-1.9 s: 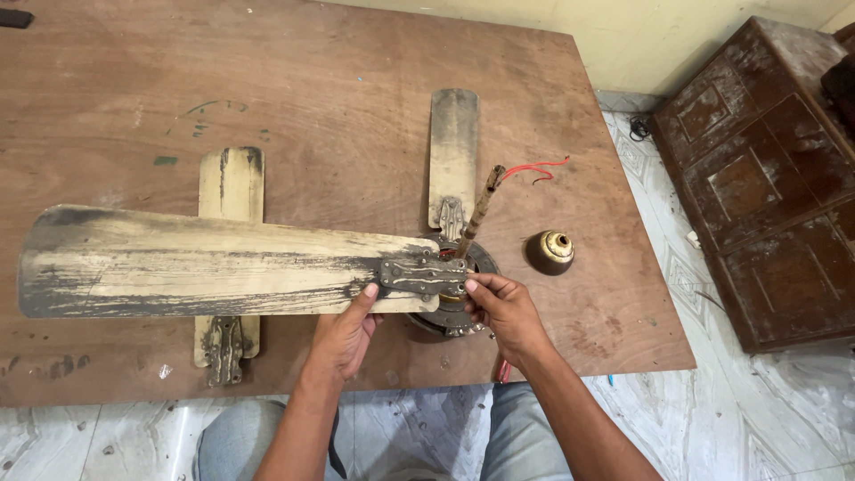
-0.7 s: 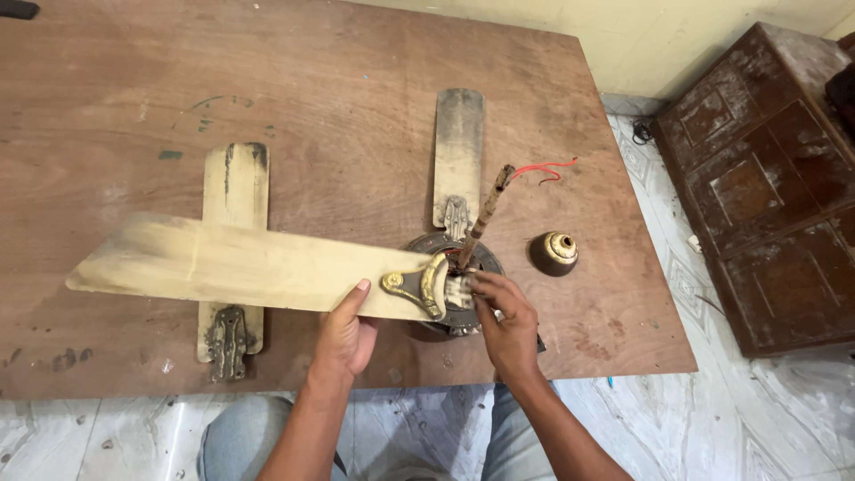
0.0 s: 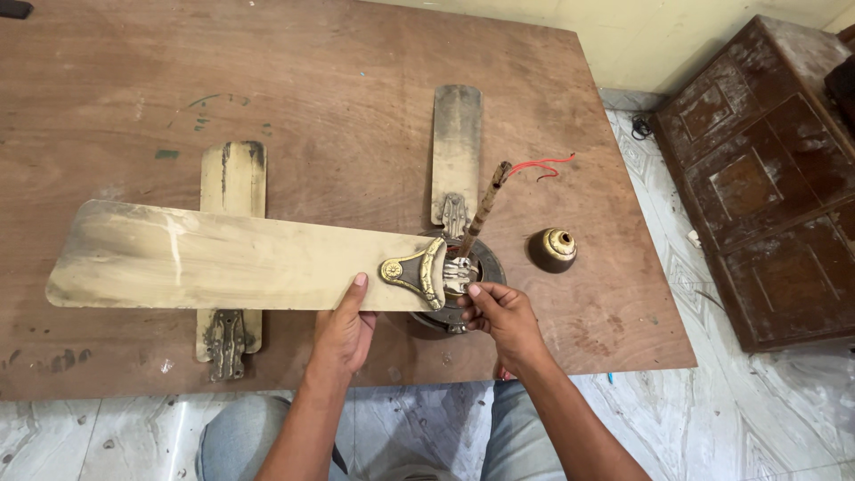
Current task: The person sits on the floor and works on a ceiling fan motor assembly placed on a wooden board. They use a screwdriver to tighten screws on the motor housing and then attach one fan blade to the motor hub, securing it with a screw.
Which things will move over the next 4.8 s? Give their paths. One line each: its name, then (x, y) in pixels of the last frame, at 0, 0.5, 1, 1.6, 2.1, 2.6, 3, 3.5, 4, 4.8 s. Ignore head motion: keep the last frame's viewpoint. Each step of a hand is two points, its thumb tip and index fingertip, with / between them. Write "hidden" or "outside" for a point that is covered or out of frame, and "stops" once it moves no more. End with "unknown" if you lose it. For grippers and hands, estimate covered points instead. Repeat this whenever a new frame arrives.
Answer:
cream fan blade with metal bracket: (256, 262) (262, 262) (262, 262) (242, 258) (259, 267) (236, 284) (233, 316) (213, 324) (231, 335) (231, 333)
small metal screw: hidden hidden hidden hidden hidden (495, 333) (495, 333) (493, 332) (490, 332) (458, 308)
left hand: (362, 278)/(361, 260) (361, 278)/(360, 263) (361, 278)/(360, 262) (347, 275)/(346, 260) (344, 275)/(359, 261) (340, 281)/(341, 270) (326, 294)/(317, 285) (298, 301)/(312, 292) (313, 310)/(318, 309) (321, 312)/(320, 312)
right hand: (475, 288)/(465, 295) (474, 288)/(466, 289) (474, 288)/(466, 289) (464, 295)/(461, 279) (470, 295)/(465, 289) (509, 305)/(515, 291) (499, 337)/(501, 328) (502, 334)/(503, 327) (491, 337)/(493, 329) (459, 313)/(456, 305)

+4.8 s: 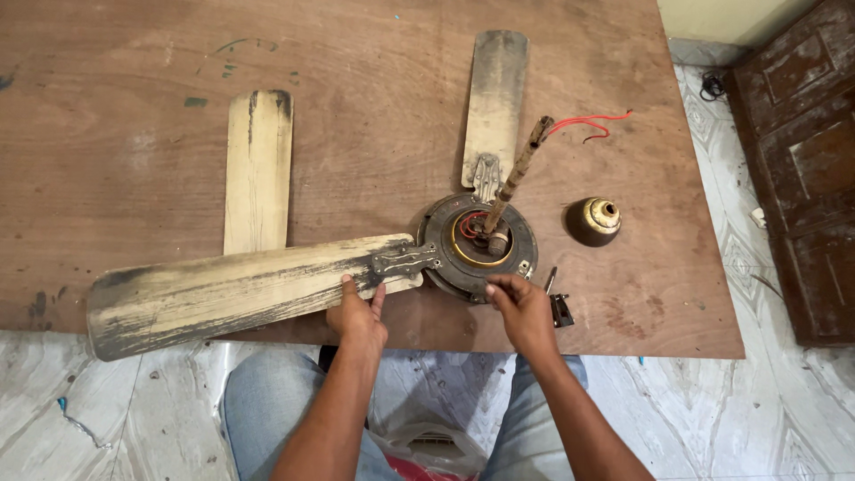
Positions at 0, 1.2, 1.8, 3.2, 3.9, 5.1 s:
small metal screw: (488, 283) (436, 239) hidden hidden hidden hidden
right hand: (488, 288)/(486, 280) (441, 240)/(438, 231) (440, 237)/(431, 235) (438, 239)/(437, 240) (442, 243)/(442, 236) (547, 300)/(553, 289)

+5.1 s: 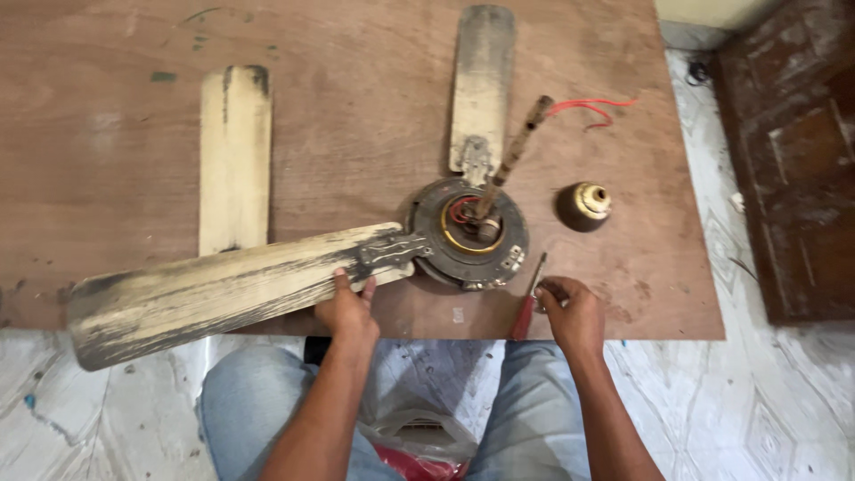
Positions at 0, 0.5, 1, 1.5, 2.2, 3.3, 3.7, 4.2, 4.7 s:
right hand: (539, 290)/(546, 279) (548, 313)/(552, 302) (535, 306)/(541, 294) (542, 301)/(548, 295) (468, 260)/(462, 249) (477, 241)/(469, 251) (473, 247)/(466, 241) (472, 248)/(470, 239) (468, 252)/(476, 223)

